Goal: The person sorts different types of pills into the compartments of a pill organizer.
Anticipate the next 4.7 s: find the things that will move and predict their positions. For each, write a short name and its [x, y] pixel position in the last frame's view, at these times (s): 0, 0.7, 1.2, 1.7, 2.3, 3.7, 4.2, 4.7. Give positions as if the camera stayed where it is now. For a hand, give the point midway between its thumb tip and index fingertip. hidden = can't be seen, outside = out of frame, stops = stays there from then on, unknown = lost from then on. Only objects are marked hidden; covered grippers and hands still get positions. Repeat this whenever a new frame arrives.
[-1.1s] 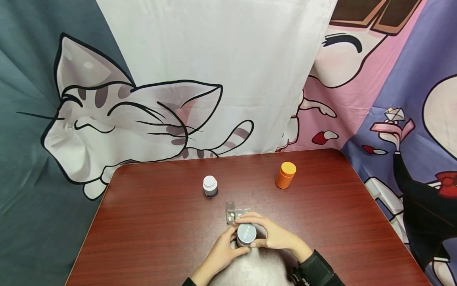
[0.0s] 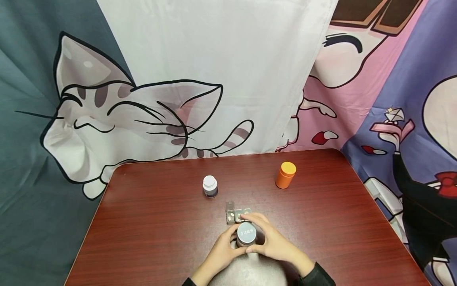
pill bottle with a pale label: [245, 242] [245, 243] [245, 242] [245, 242] [245, 242] [231, 236] [195, 210] [180, 197]
gray bottle cap: [246, 232] [247, 232] [246, 233] [247, 232] [247, 233] [229, 228] [192, 203] [176, 191]
left hand: [243, 236] [242, 234] [244, 236] [243, 237] [243, 236] [226, 231] [191, 207] [175, 195]
right hand: [237, 233] [239, 233] [241, 234] [238, 232] [238, 233] [240, 237] [241, 241] [242, 242]

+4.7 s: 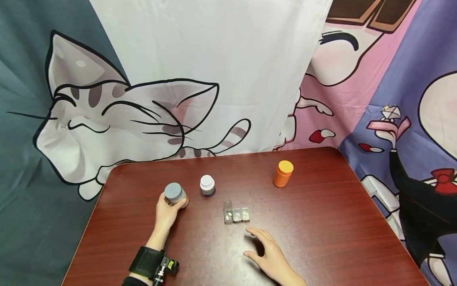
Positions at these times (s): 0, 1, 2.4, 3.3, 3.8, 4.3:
left hand: [172, 196] [171, 203] [222, 213] [223, 214] stops
right hand: [240, 242] [240, 237] [222, 207] [223, 215] [227, 223] [227, 224]

